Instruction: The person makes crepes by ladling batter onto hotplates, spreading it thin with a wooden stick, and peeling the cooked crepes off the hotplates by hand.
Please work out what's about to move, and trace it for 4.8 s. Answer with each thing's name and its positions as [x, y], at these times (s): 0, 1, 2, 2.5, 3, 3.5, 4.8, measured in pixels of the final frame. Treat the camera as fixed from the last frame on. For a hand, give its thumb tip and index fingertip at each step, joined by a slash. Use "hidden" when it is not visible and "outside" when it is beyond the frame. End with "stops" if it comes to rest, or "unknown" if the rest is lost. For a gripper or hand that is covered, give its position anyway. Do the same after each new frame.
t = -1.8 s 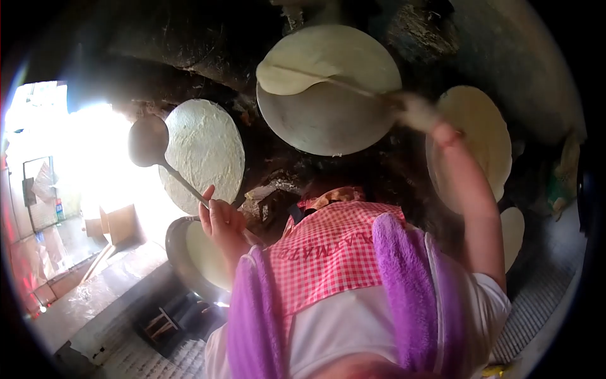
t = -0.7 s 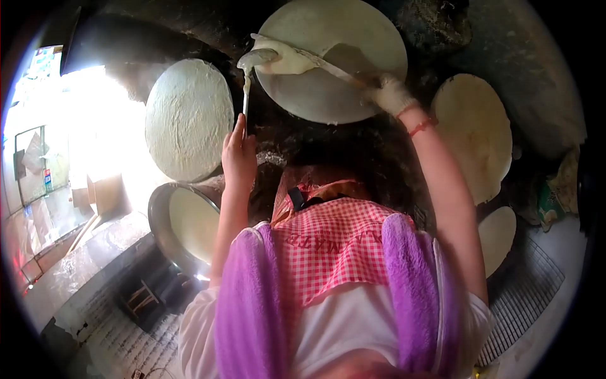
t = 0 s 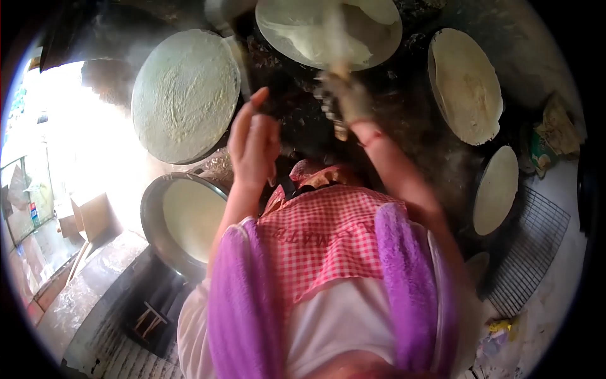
metal ladle: [237, 57] [171, 121] [346, 7] [359, 68] outside [186, 4] [160, 29]
wooden spreading stick: [336, 47] [376, 70] [376, 35] [355, 54] [323, 38] [317, 66] [337, 56]
left hand: [261, 117]/[263, 94] [218, 168]/[223, 149] [346, 53]/[345, 51] [370, 76]/[375, 80] [258, 25]/[294, 15] [171, 22]/[196, 15] [141, 61]/[166, 42]
right hand: [328, 78]/[324, 82] [395, 111]/[393, 113] [385, 68]/[380, 58] [376, 93]/[369, 87] [356, 85]/[353, 71] [351, 115]/[350, 99] [348, 97]/[348, 81]

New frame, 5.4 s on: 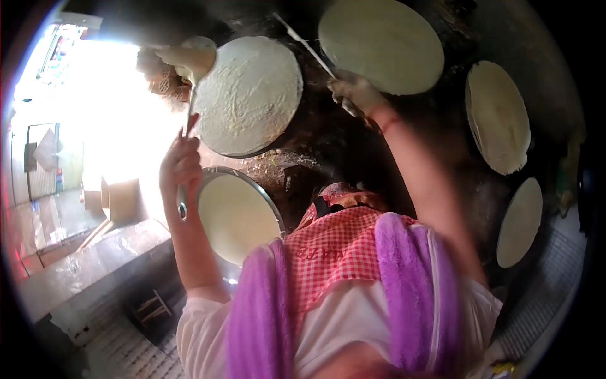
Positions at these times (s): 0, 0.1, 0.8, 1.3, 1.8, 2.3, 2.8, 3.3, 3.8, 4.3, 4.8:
metal ladle: [193, 91] [201, 112] [421, 103] [498, 130] [480, 108] [551, 189] [489, 340] [494, 327] [504, 292] [453, 214] [440, 175]
wooden spreading stick: [314, 55] [313, 59] [463, 110] [499, 164] [498, 153] [483, 214] [462, 344] [459, 338] [475, 331] [465, 336] [476, 327]
left hand: [179, 139]/[195, 119] [192, 146]/[204, 131] [384, 129]/[401, 123] [486, 139]/[486, 137] [464, 116]/[469, 118] [527, 216]/[530, 196] [486, 339]/[482, 337] [484, 329]/[487, 324] [493, 293]/[494, 289] [445, 205]/[443, 200] [431, 168]/[429, 163]
right hand: [335, 84]/[332, 82] [343, 91]/[333, 92] [461, 182]/[470, 164] [485, 200]/[492, 192] [482, 184]/[488, 177] [461, 258]/[470, 249] [438, 349]/[442, 345] [446, 337]/[445, 336] [463, 332]/[462, 331] [449, 335]/[450, 334] [463, 333]/[463, 332]

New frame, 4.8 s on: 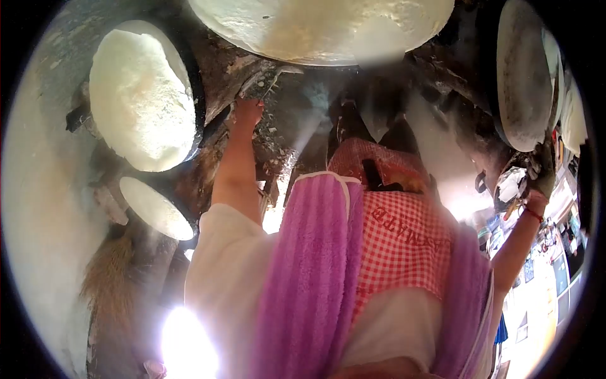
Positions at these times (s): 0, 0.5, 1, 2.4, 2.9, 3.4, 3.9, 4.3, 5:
metal ladle: [275, 80] [294, 111] [504, 48] [514, 5] [524, 70] [513, 151] [338, 111] [345, 161] [491, 250]
wooden spreading stick: [555, 109] [553, 115] [550, 112] [564, 88] [544, 102] [510, 158] [502, 117] [534, 137] [548, 145]
left hand: [262, 106]/[259, 104] [286, 144]/[282, 137] [463, 155]/[462, 121] [499, 110]/[492, 69] [491, 117]/[505, 90] [472, 171]/[490, 156] [355, 170]/[365, 135] [361, 207]/[366, 172] [467, 257]/[469, 226]
right hand: [544, 148]/[546, 135] [531, 146]/[537, 133] [540, 148]/[539, 133] [556, 134]/[557, 120] [543, 144]/[542, 128] [470, 181]/[474, 172] [487, 142]/[477, 128] [522, 164]/[515, 162] [536, 170]/[530, 159]

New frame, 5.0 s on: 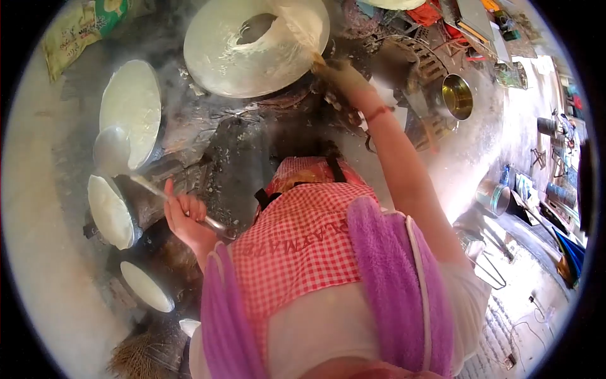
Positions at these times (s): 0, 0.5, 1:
metal ladle: [134, 177] [120, 180] [126, 159]
wooden spreading stick: [303, 40] [265, 52] [303, 39]
left hand: [168, 197]/[169, 180] [146, 197]/[148, 185] [150, 183]/[154, 171]
right hand: [323, 68]/[323, 70] [290, 94]/[295, 75] [301, 77]/[308, 65]

